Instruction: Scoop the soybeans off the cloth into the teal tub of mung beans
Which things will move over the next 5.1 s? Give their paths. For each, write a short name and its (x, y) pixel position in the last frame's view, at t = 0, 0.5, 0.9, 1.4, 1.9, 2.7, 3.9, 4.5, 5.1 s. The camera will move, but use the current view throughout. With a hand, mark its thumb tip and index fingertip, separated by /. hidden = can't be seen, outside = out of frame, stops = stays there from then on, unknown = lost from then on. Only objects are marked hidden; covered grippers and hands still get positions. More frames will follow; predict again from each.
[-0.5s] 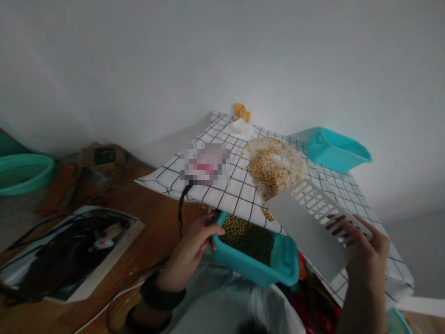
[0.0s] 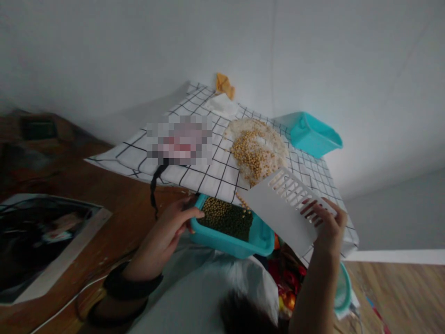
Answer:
white slotted plastic scraper: (288, 208) (284, 201) (276, 201) (291, 188) (299, 198) (296, 216) (289, 200) stops
teal tub of mung beans: (235, 228) (233, 227) (223, 221) (229, 224) (235, 227) (235, 228) (230, 223) stops
right hand: (314, 206)/(309, 206) (309, 199)/(303, 199) (303, 194)/(300, 195) (314, 187)/(308, 187) (327, 198)/(321, 200) (322, 213)/(314, 213) (315, 196)/(305, 195) (310, 198)/(300, 197) (312, 201)/(302, 200)

